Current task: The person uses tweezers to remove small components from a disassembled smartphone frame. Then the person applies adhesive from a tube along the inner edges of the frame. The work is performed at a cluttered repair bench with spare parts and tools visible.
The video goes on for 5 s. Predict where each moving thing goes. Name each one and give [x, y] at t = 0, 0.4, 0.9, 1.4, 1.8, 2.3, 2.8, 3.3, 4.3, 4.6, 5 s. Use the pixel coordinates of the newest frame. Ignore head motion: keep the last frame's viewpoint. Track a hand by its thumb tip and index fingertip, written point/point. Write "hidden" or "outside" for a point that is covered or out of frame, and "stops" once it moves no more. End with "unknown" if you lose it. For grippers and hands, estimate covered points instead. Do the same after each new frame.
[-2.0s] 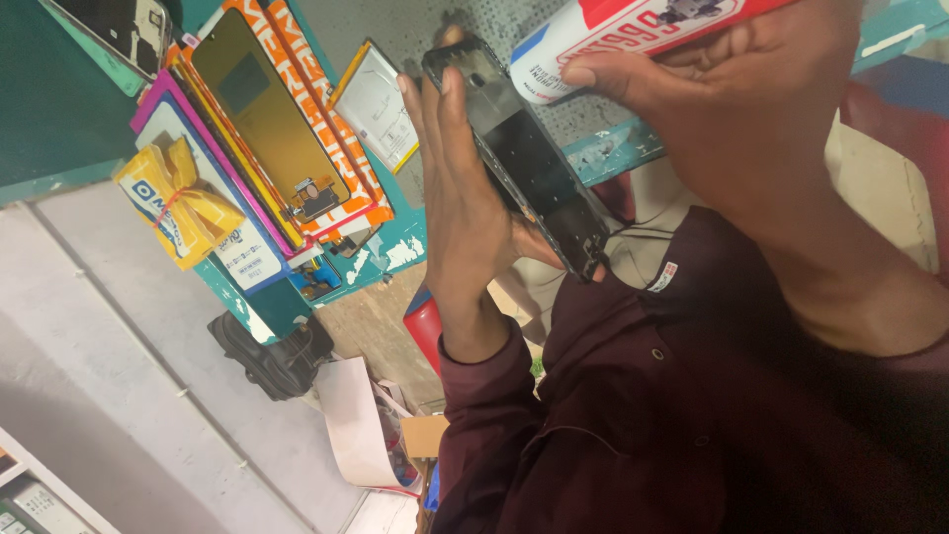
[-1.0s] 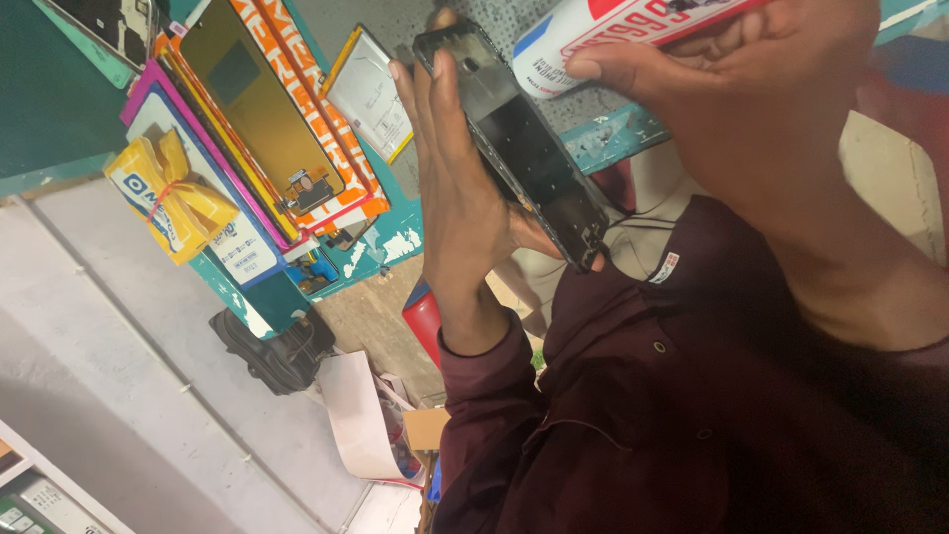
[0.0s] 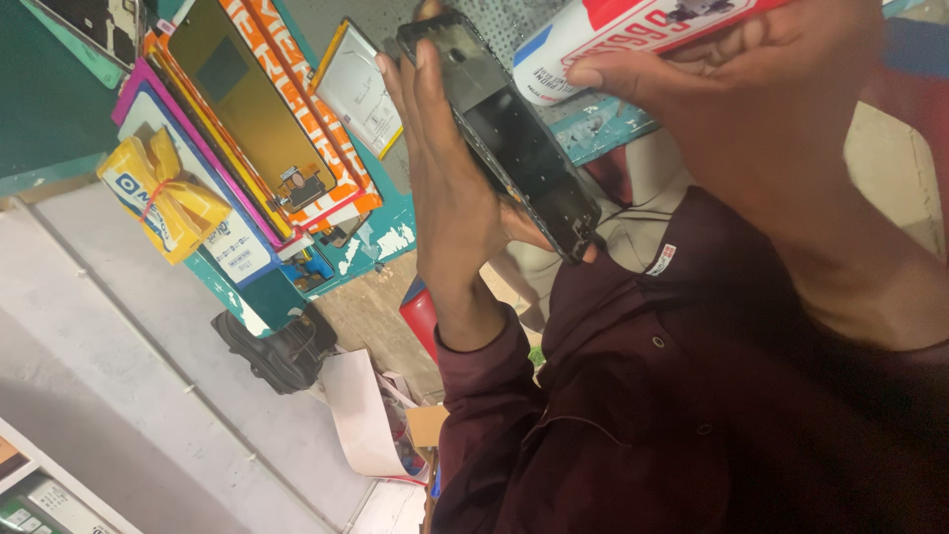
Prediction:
black smartphone frame: [501, 133] [499, 132] [501, 129] [500, 127] [497, 125] [495, 123] [491, 120] stops
red and white adhesive tube: [661, 19] [667, 26] [667, 31] [669, 34] [669, 38] [675, 46] [681, 54] [693, 66] [697, 80] stops
left hand: [569, 170]/[421, 71] [564, 157]/[420, 73] [576, 166]/[422, 65] [546, 137]/[421, 67] [535, 130]/[418, 62] [534, 132]/[417, 62] [523, 127]/[414, 61] [570, 165]/[414, 61] [591, 225]/[411, 56] [588, 195]/[410, 56] [588, 213]/[410, 51]
right hand: [610, 77]/[637, 48] [609, 79]/[635, 50] [610, 79]/[640, 45] [627, 87]/[649, 61] [629, 95]/[651, 64] [620, 96]/[649, 71] [622, 96]/[660, 71] [631, 106]/[659, 87] [634, 111]/[662, 98] [634, 115]/[663, 99] [640, 119]/[653, 97]

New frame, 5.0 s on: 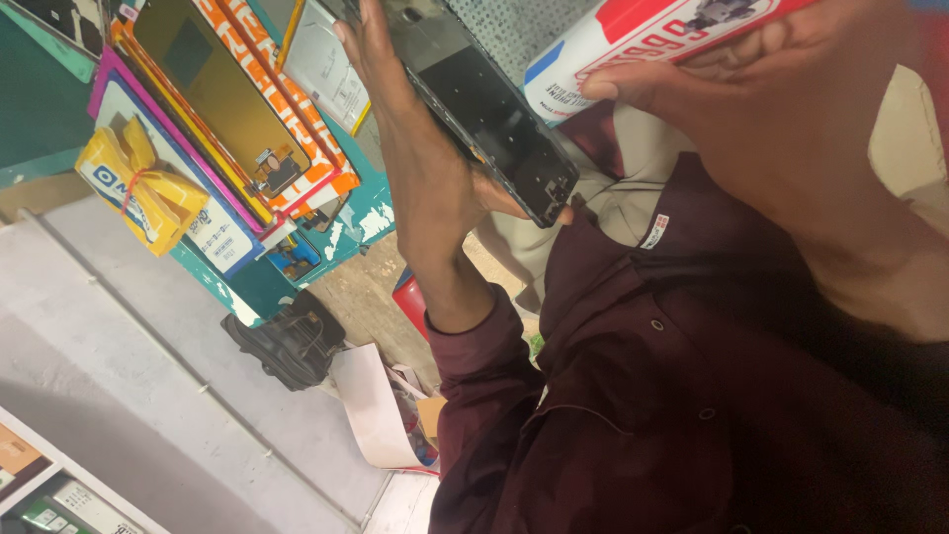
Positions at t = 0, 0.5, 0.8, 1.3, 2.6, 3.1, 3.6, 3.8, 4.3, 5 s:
black smartphone frame: [461, 90] [461, 89] [458, 84] [455, 80] [448, 75] [447, 80] [464, 99] [448, 136] [402, 223] [442, 217]
red and white adhesive tube: [670, 34] [673, 39] [675, 42] [680, 50] [700, 85] [695, 70] [718, 17] outside outside outside
left hand: [575, 187]/[367, 29] [582, 190]/[369, 31] [577, 204]/[364, 27] [568, 197]/[365, 32] [562, 211]/[353, 30] [561, 199]/[355, 38] [559, 187]/[356, 49] [523, 217]/[309, 81] [259, 154]/[301, 86] [320, 192]/[366, 136]
right hand: [612, 77]/[625, 52] [617, 88]/[635, 63] [624, 92]/[646, 76] [623, 97]/[668, 53] [635, 132]/[671, 84] [668, 124]/[702, 104] [763, 27]/[738, 14] outside outside outside

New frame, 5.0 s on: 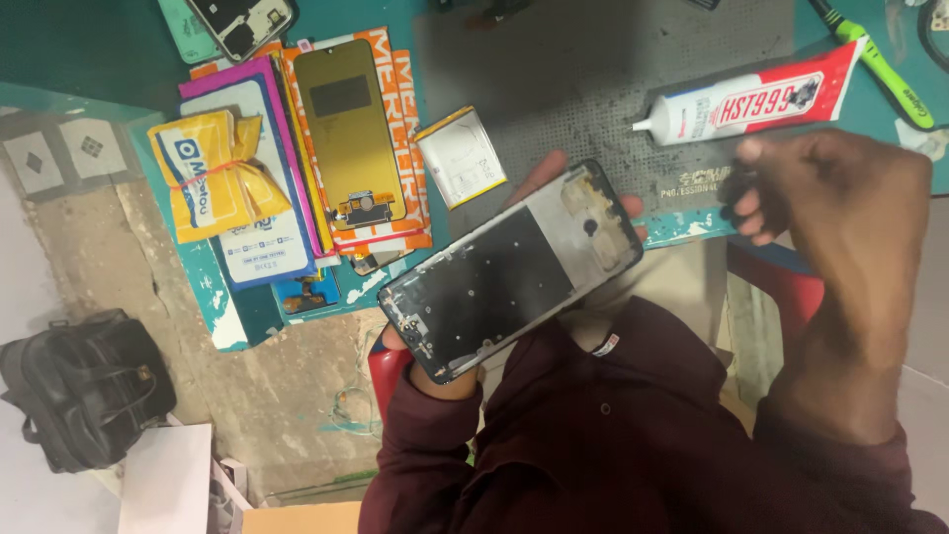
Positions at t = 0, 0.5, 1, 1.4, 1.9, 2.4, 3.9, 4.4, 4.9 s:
black smartphone frame: [512, 271] [443, 306] [346, 314] [397, 331] [555, 276] [577, 272] [752, 113] stops
red and white adhesive tube: [749, 102] [796, 93] [824, 73] [834, 85] [829, 82] [829, 82] [834, 67] [945, 161] outside
left hand: [450, 208]/[510, 186] [429, 250]/[485, 222] [326, 258]/[367, 214] [385, 288]/[442, 238] [444, 246]/[506, 194] [467, 252]/[557, 198] unknown
right hand: [742, 143]/[758, 151] [723, 139]/[794, 24] [783, 117]/[831, 73] [766, 141]/[835, 73] [613, 318]/[655, 184] [627, 322]/[698, 153] [775, 103]/[842, 43] [841, 175]/[927, 159] outside

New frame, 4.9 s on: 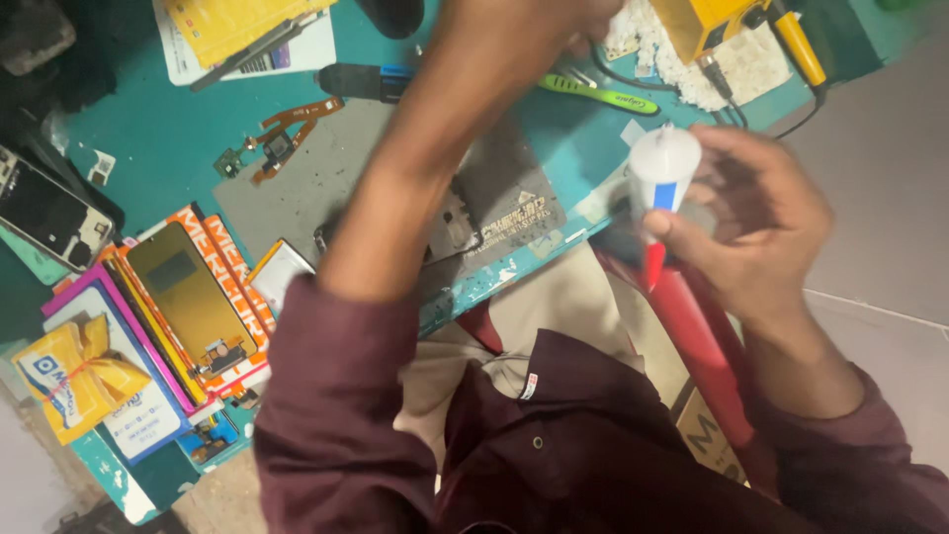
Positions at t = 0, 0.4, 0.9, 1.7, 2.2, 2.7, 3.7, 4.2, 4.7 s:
red and white adhesive tube: [660, 200] [605, 268] [607, 277] [612, 271] [615, 271] [612, 271] [614, 273] stops
small white tube cap: hidden [588, 193] [598, 197] [603, 196] [604, 200] [600, 200] [603, 209] stops
right hand: [647, 219]/[698, 136] [608, 284]/[633, 197] [610, 296]/[635, 200] [607, 293]/[640, 199] [612, 293]/[643, 197] [610, 295]/[640, 199] [610, 299]/[643, 203] [610, 301]/[647, 208] [612, 306]/[648, 210]

